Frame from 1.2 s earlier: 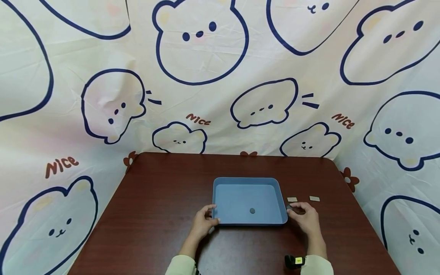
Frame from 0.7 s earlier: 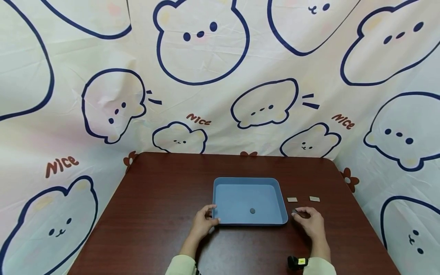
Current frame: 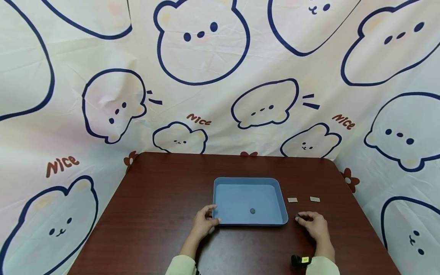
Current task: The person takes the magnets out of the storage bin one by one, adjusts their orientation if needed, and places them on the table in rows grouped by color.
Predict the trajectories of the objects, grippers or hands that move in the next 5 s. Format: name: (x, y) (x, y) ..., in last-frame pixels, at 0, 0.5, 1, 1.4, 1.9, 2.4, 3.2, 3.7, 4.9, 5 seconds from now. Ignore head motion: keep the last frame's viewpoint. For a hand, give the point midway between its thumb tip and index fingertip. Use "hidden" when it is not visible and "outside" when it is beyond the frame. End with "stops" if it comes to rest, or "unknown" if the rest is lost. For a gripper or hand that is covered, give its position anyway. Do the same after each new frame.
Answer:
right hand: (294, 217) (293, 217) (295, 215) (294, 210) (282, 207) (268, 203) (253, 207) (250, 209) stops

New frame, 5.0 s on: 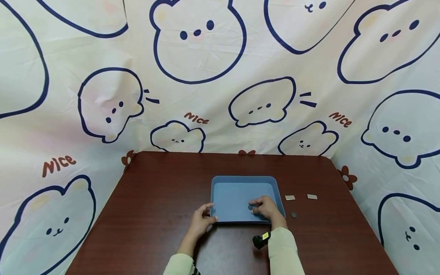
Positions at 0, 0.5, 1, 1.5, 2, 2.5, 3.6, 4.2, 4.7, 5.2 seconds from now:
round dark gray magnet: (250, 207) (251, 208) (253, 206) (258, 206) (267, 204) (278, 205) (297, 205) (309, 207) (314, 208) (315, 211)
right hand: (246, 208) (247, 209) (249, 208) (254, 207) (262, 205) (273, 205) (293, 205) (305, 207) (310, 209) (311, 211)

